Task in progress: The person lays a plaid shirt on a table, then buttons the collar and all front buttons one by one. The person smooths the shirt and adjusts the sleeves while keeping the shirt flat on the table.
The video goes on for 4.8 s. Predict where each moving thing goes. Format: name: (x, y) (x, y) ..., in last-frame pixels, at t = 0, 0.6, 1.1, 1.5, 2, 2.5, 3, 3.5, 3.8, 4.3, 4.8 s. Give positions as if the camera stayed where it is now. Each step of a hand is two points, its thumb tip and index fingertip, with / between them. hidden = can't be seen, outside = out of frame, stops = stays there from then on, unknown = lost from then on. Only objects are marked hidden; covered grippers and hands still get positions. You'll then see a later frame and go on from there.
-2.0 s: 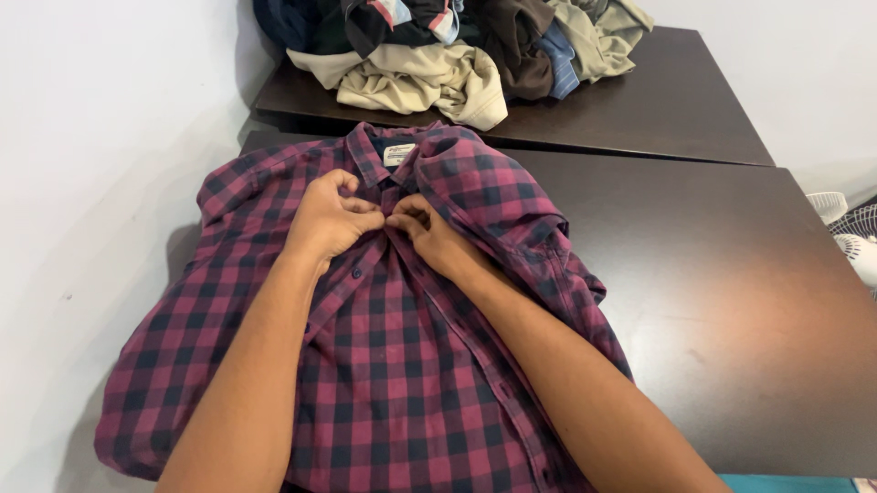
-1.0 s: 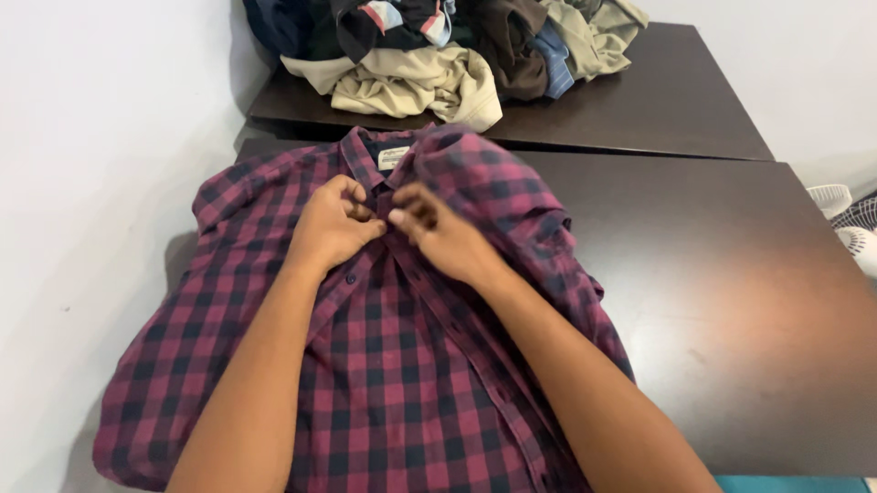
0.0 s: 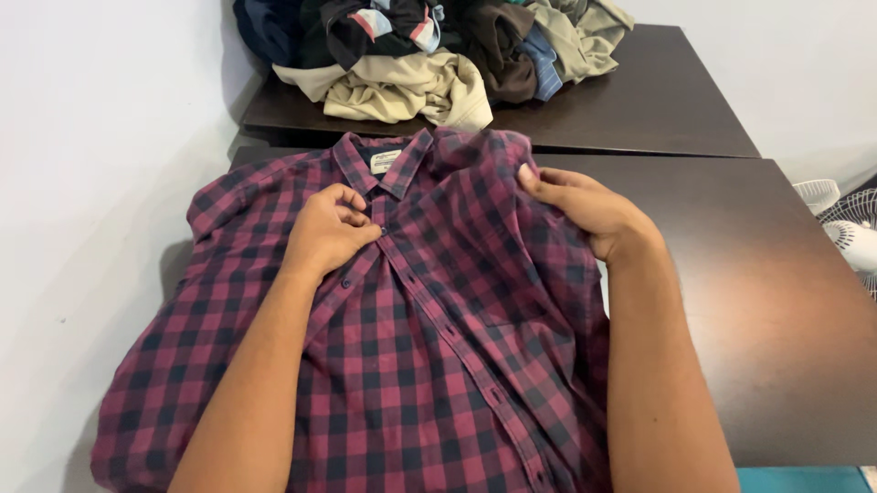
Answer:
purple and navy plaid shirt: (380, 342) (379, 340) (375, 340) (378, 339) (385, 337) (386, 337) (384, 337) (389, 336) (387, 335) (402, 292) (389, 290)
left hand: (375, 232)/(360, 212) (377, 229)/(361, 210) (374, 229)/(359, 211) (379, 227)/(390, 190) (380, 223)/(392, 189) (378, 222)/(392, 187) (374, 224)/(388, 189) (375, 225)/(389, 192) (372, 225)/(373, 169) (383, 182)/(378, 137) (277, 230)/(274, 204)
right hand: (523, 170)/(517, 182) (584, 199)/(588, 183) (514, 185)/(493, 181) (505, 192)/(488, 180) (614, 160)/(650, 110) (621, 198)/(686, 179) (774, 211)/(803, 176) (468, 194)/(465, 162) (447, 197)/(467, 158) (459, 164)/(475, 135) (458, 167)/(455, 150)

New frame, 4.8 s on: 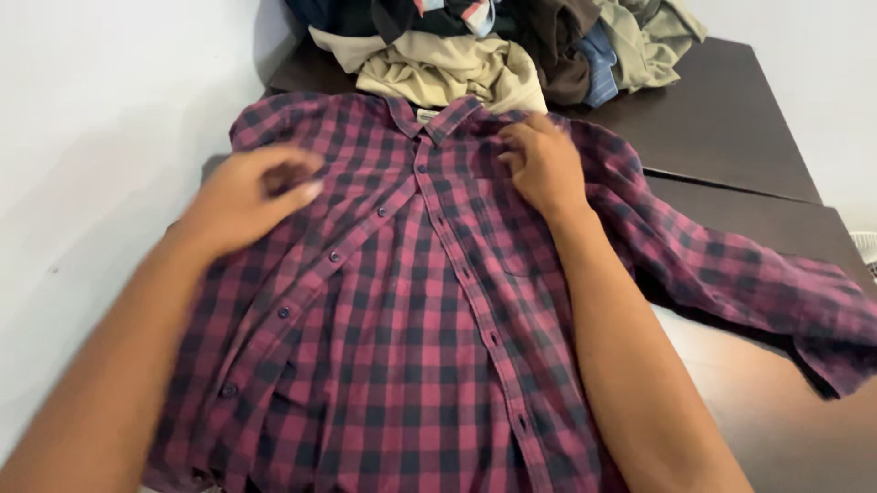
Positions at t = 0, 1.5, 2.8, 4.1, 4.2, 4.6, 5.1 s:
left hand: (312, 197)/(312, 171) (292, 372)/(256, 336) (376, 340)/(381, 323) (429, 251)/(429, 218) (441, 222)/(438, 185) (443, 225)/(439, 195) (441, 221)/(429, 176)
right hand: (504, 157)/(503, 140) (448, 226)/(430, 187) (391, 225)/(397, 210) (430, 200)/(428, 184) (445, 194)/(447, 178) (566, 223)/(571, 206) (504, 184)/(502, 171)

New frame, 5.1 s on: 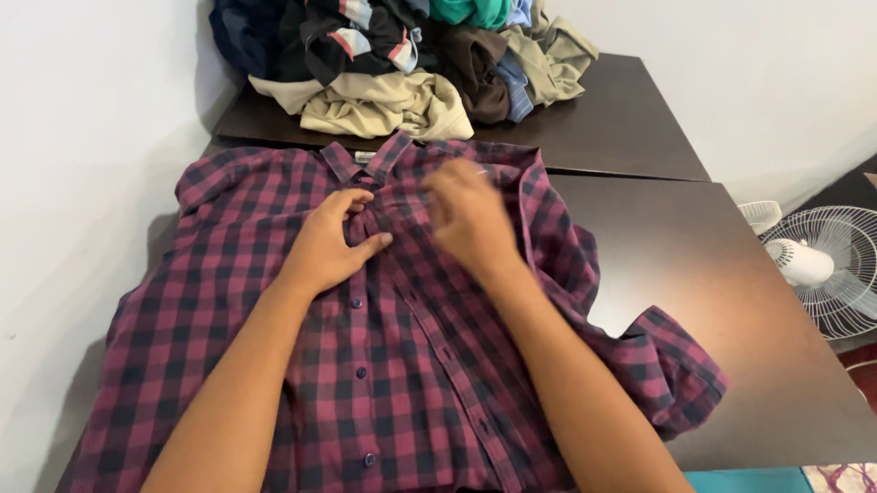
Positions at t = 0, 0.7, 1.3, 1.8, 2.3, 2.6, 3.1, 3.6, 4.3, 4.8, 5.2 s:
purple and navy plaid shirt: (374, 303) (375, 301) (373, 300) (377, 298) (386, 299) (387, 298) stops
left hand: (386, 238)/(369, 198) (366, 247)/(347, 248) (360, 244)/(354, 247) (359, 234)/(362, 238) (370, 244)/(374, 238) (373, 244)/(368, 227) (373, 241)/(367, 230) (375, 230)/(363, 229) (380, 233)/(372, 239) (376, 236)/(366, 235) (375, 239)/(361, 236)
right hand: (438, 197)/(434, 186) (387, 250)/(372, 214) (392, 225)/(382, 218) (389, 230)/(387, 223) (388, 232)/(385, 216) (386, 233)/(383, 219) (388, 236)/(381, 224) (382, 240)/(375, 230) (389, 235)/(382, 217) (381, 238)/(382, 226) (384, 241)/(385, 233)

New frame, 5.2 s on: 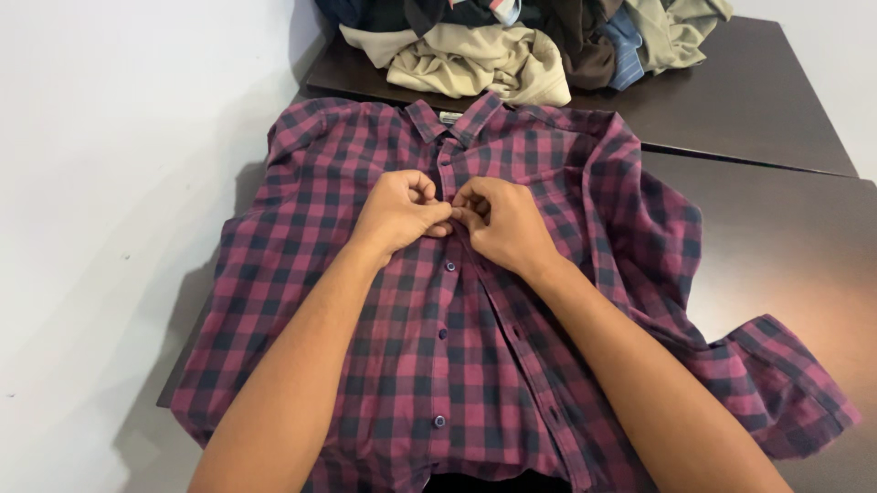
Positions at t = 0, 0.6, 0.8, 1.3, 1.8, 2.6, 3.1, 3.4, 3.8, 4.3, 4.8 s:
purple and navy plaid shirt: (460, 268) (459, 269) (461, 268) (457, 270) (461, 271) (460, 271) (455, 268) (450, 266) (454, 250) (459, 215) (462, 213)
left hand: (448, 208)/(435, 204) (443, 208)/(433, 204) (444, 209)/(433, 204) (450, 205)/(436, 203) (453, 209)/(434, 203) (447, 197)/(447, 161) (403, 161)/(398, 129) (422, 172)/(420, 137) (423, 156)/(414, 122) (422, 120)/(415, 88) (446, 138)/(441, 106)
right hand: (457, 212)/(459, 204) (456, 212)/(455, 204) (461, 209)/(454, 204) (464, 208)/(460, 204) (457, 202)/(466, 206) (502, 188)/(522, 158) (555, 168)/(593, 146) (532, 178)/(536, 139) (523, 154)/(547, 126) (522, 117)/(547, 95) (532, 129)/(542, 103)

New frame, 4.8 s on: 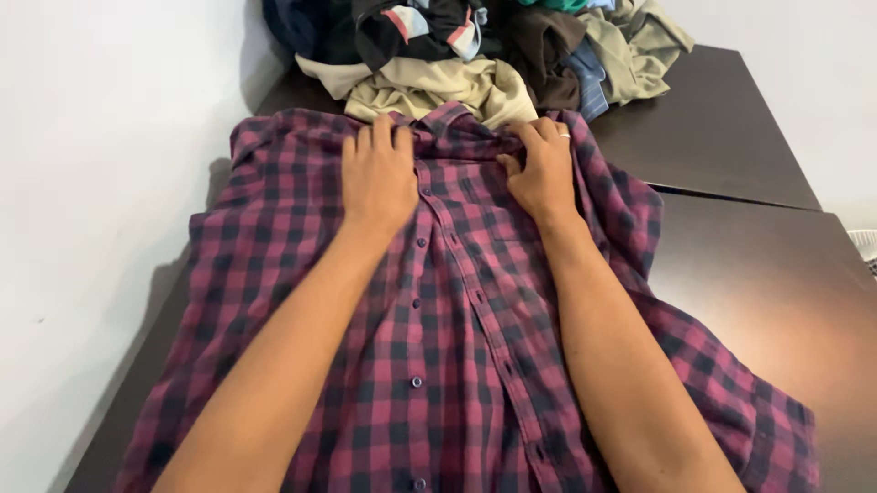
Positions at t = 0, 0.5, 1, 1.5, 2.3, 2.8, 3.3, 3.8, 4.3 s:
left hand: (411, 170)/(404, 138) (444, 244)/(432, 237) (434, 232)/(431, 228) (436, 253)/(430, 237) (432, 238)/(429, 234) (426, 227)/(424, 234) (433, 252)/(436, 242) (436, 243)/(437, 230) (440, 241)/(432, 229)
right hand: (501, 157)/(510, 131) (451, 178)/(466, 174) (462, 250)/(464, 221) (457, 259)/(446, 245) (450, 259)/(443, 234) (459, 259)/(442, 224) (488, 235)/(473, 222) (459, 239)/(450, 225) (454, 246)/(450, 231)

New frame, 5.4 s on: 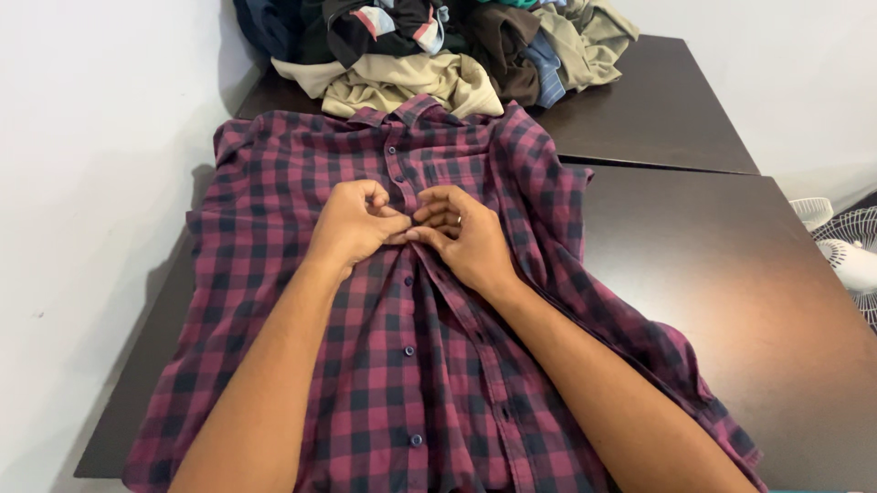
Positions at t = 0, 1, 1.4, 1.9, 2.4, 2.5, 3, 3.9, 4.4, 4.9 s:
purple and navy plaid shirt: (414, 233) (420, 235) (426, 232) (416, 234) (409, 223) (406, 214) (382, 196) (392, 203) (389, 212) (386, 212)
left hand: (405, 220)/(382, 213) (404, 214)/(406, 199) (423, 228)/(415, 213) (397, 209)/(388, 189) (346, 198)/(317, 165) (345, 192)/(315, 160) (320, 163)/(287, 141) (421, 229)/(404, 223) (382, 228)/(389, 198) (404, 251)/(391, 211)
right hand: (414, 230)/(421, 200) (456, 230)/(463, 218) (571, 206)/(595, 199) (485, 198)/(520, 173) (434, 198)/(459, 157) (433, 189)/(454, 150) (439, 171)/(454, 143) (694, 136)/(676, 133) (408, 242)/(418, 207) (424, 251)/(408, 212)

